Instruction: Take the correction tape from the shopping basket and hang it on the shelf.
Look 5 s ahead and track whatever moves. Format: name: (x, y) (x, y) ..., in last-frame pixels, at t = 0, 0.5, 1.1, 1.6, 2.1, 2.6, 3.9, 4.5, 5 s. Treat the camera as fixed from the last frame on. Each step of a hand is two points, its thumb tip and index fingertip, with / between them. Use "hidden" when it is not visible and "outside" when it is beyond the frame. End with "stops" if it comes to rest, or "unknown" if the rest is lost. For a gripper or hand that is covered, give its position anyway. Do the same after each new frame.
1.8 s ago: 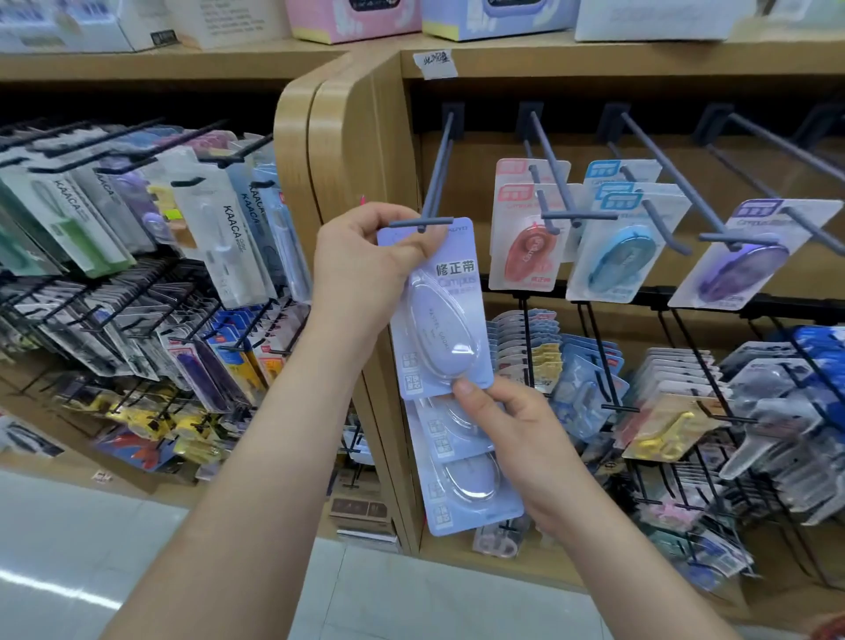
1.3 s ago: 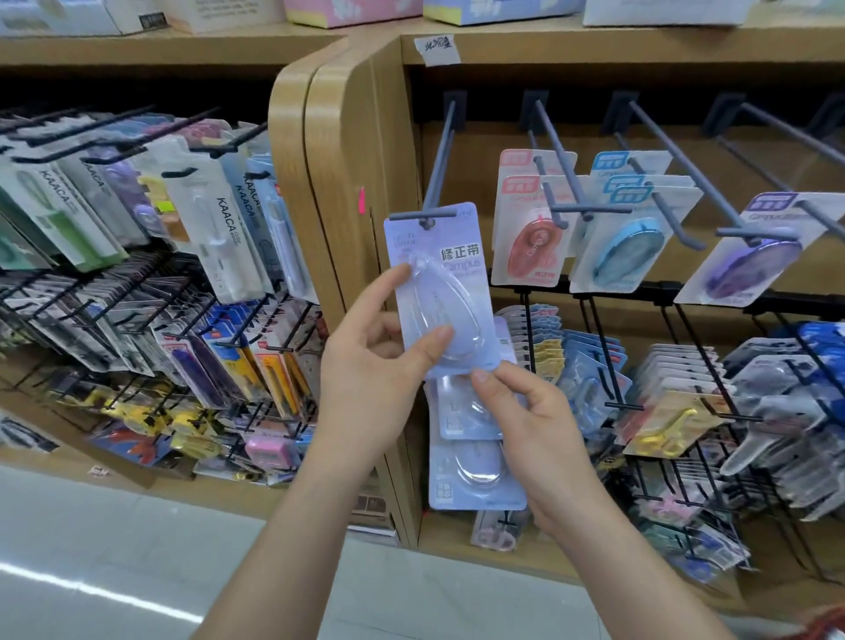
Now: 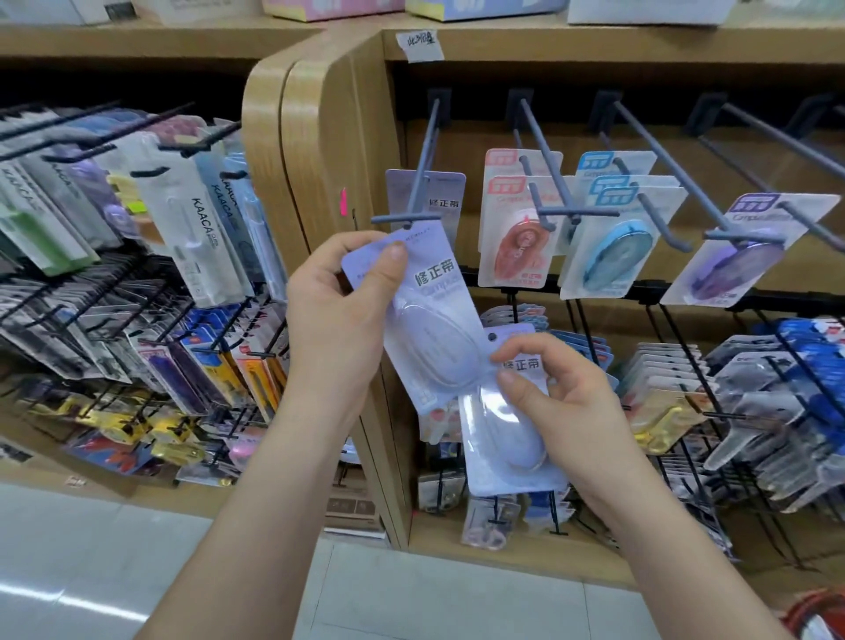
lavender correction tape pack: (422, 314) (429, 294) (431, 295) (427, 264) (422, 239) (422, 239) hidden hidden hidden
lavender correction tape pack: (508, 413) (503, 408) (503, 401) (535, 365) (471, 368) (427, 307) (428, 242) hidden hidden
left hand: (396, 247)/(401, 247) (415, 228)/(411, 214) (434, 291)/(386, 230) (427, 288)/(396, 221) (458, 299)/(463, 298) (411, 228)/(410, 220) (424, 344)/(425, 309) (600, 592)/(611, 592) outside
right hand: (498, 374)/(490, 367) (488, 353)/(480, 356) (490, 349)/(485, 355) (548, 336)/(565, 285) (486, 342)/(474, 326) (442, 346)/(439, 345) (556, 419)/(542, 408) outside outside

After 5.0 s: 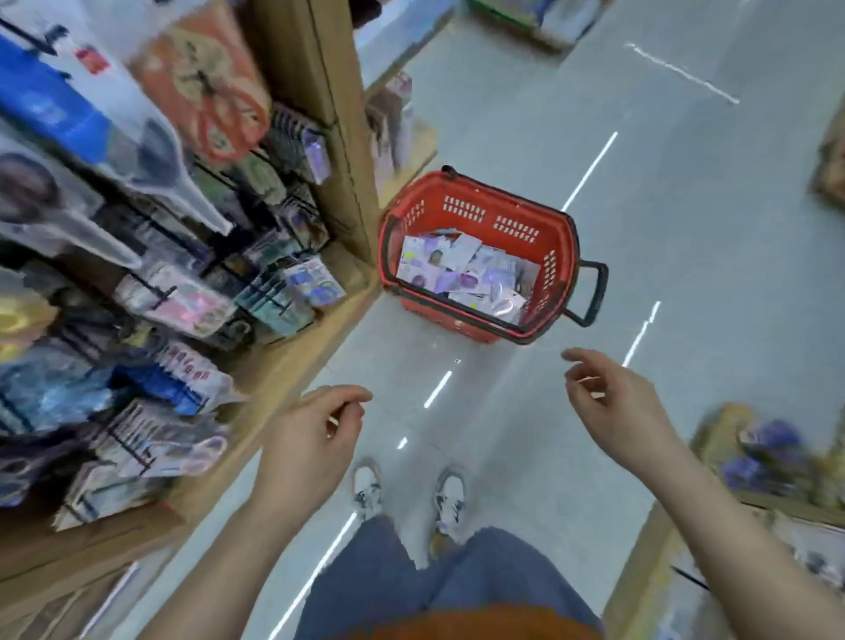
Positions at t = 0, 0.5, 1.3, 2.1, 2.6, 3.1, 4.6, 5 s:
purple correction tape on white card: hidden hidden hidden (470, 236) (457, 251) (469, 284) (479, 268) (492, 240)
pink correction tape pack: hidden (508, 257) (501, 297) (501, 253) (507, 268) hidden (499, 221) (510, 202)
long purple correction tape pack: hidden (444, 280) (444, 280) (487, 230) (475, 241) (490, 268) (510, 242) (528, 219)
long purple correction tape pack: hidden hidden hidden (487, 277) (497, 288) (489, 297) (500, 275) (512, 256)
left hand: (351, 406)/(371, 400) (435, 254)/(449, 247) (467, 310)/(486, 282) (478, 243)/(485, 230) (469, 248)/(471, 241) (471, 278)/(473, 266) (483, 250)/(479, 240) (479, 236)/(477, 220)
right hand: (571, 385)/(558, 359) (550, 284)/(556, 268) (492, 298)/(516, 283) (504, 242)/(492, 254) (494, 276)/(493, 271) (478, 267)/(483, 264) (492, 254)/(506, 236) (507, 225)/(518, 220)

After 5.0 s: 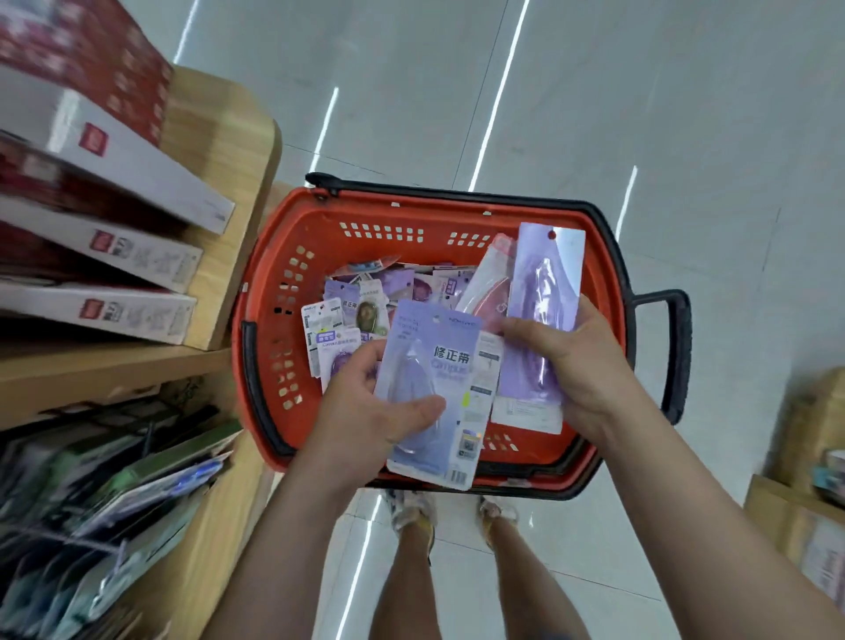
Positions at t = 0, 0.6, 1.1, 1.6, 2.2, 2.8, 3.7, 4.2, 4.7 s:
long purple correction tape pack: (541, 313) outside hidden hidden hidden hidden hidden hidden hidden

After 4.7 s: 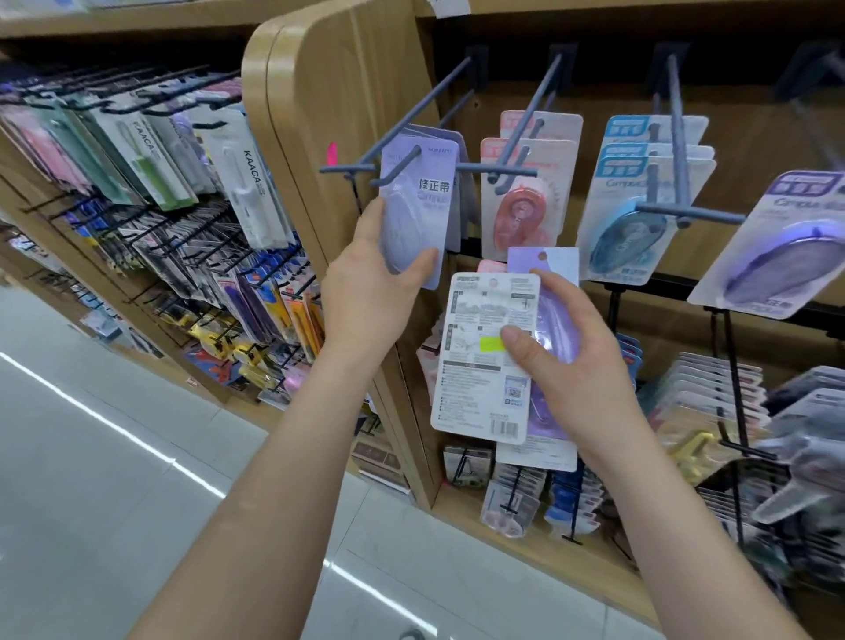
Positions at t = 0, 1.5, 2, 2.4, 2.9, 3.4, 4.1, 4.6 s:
purple correction tape on white card: (485, 356) (497, 390) (611, 393) (809, 366) (822, 340) (787, 252) (794, 230) (794, 230)
pink correction tape pack: (491, 267) (498, 311) (688, 461) outside outside (842, 411) outside (764, 436)
long purple correction tape pack: (552, 337) (561, 344) (712, 408) outside outside outside outside (825, 460)
long purple correction tape pack: (537, 451) (594, 469) (755, 544) outside outside outside outside outside
left hand: (431, 243)/(378, 193) (521, 441)/(496, 346) (635, 389)/(636, 350) outside (833, 254)/(840, 218) (774, 286)/(782, 223) outside (721, 438)/(685, 329)
right hand: (502, 326)/(533, 270) (521, 358)/(518, 298) (675, 384)/(650, 376) outside/(826, 396) outside outside outside (785, 438)/(741, 436)

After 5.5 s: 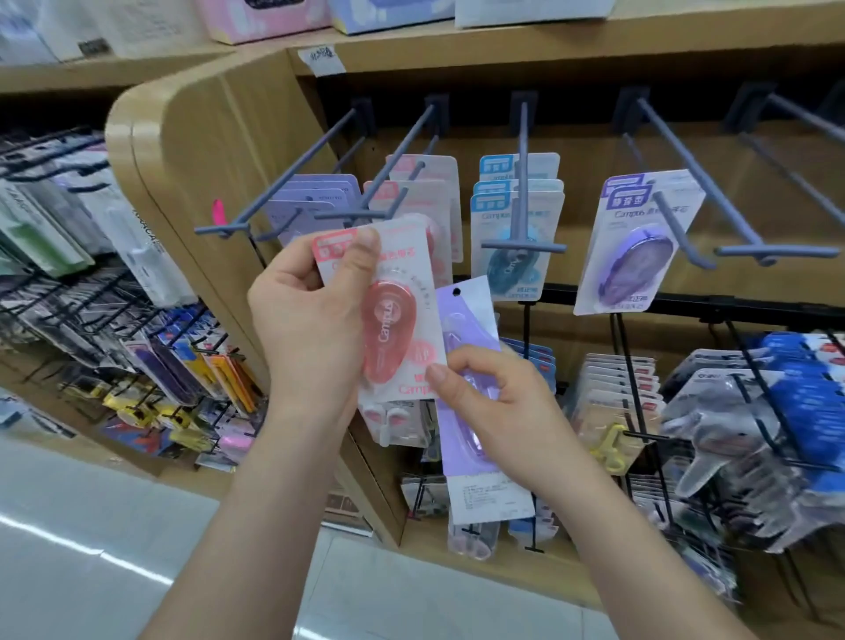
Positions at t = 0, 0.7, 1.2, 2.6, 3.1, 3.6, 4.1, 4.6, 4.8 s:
pink correction tape pack: (383, 311) (398, 306) (418, 247) (423, 229) stops
long purple correction tape pack: (469, 376) (475, 376) (511, 365) (465, 394) (512, 378) (800, 467) outside (781, 340) (759, 290)
long purple correction tape pack: (490, 497) (478, 498) (530, 500) (448, 489) (445, 429) (618, 471) (758, 442) (697, 406) (704, 414)
left hand: (367, 228)/(368, 248) (428, 335)/(381, 271) (428, 278)/(388, 224) (421, 355)/(439, 336) (472, 388)/(425, 311) (687, 442)/(724, 431) outside (746, 318)/(779, 321) (734, 330)/(786, 316)
right hand: (425, 366)/(439, 401) (432, 359)/(431, 392) (488, 387)/(559, 282) (488, 466)/(477, 387) (497, 459)/(498, 420) (805, 563)/(825, 522) outside outside (820, 328)/(809, 340)

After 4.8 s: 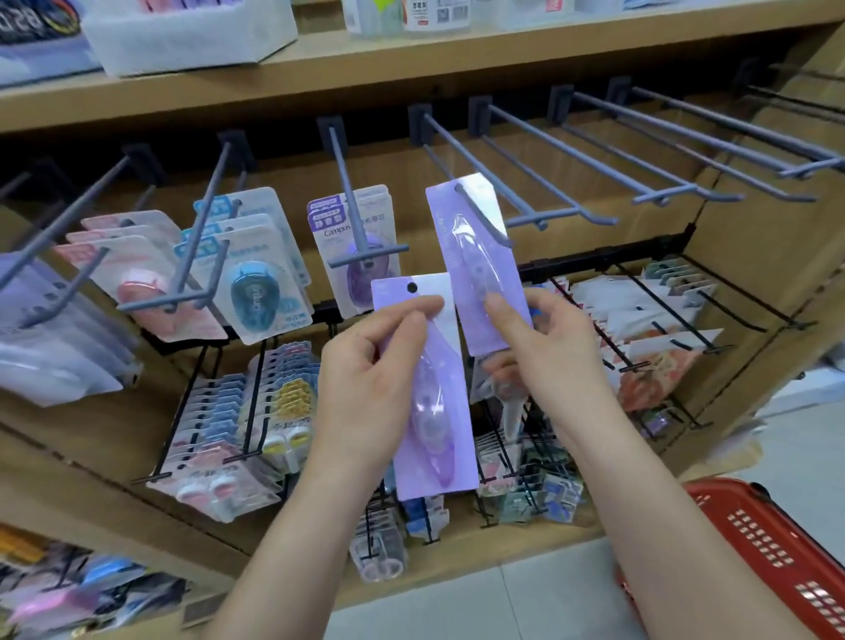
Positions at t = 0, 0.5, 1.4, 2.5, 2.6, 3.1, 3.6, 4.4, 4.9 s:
long purple correction tape pack: (479, 264) (449, 218) (449, 218) (449, 218) (449, 218) hidden hidden hidden hidden
long purple correction tape pack: (425, 387) (501, 334) (505, 332) (449, 240) (449, 240) hidden hidden hidden hidden
left hand: (421, 312)/(441, 292) (516, 272)/(503, 258) (495, 229)/(512, 236) (447, 381)/(472, 377) (458, 413)/(482, 411) (631, 584)/(633, 581) (770, 623)/(773, 611) outside/(746, 609) (787, 628)/(751, 603)
right hand: (484, 291)/(492, 299) (491, 415)/(471, 409) (508, 399)/(484, 401) (551, 434)/(533, 415) (591, 485)/(571, 468) outside outside outside outside

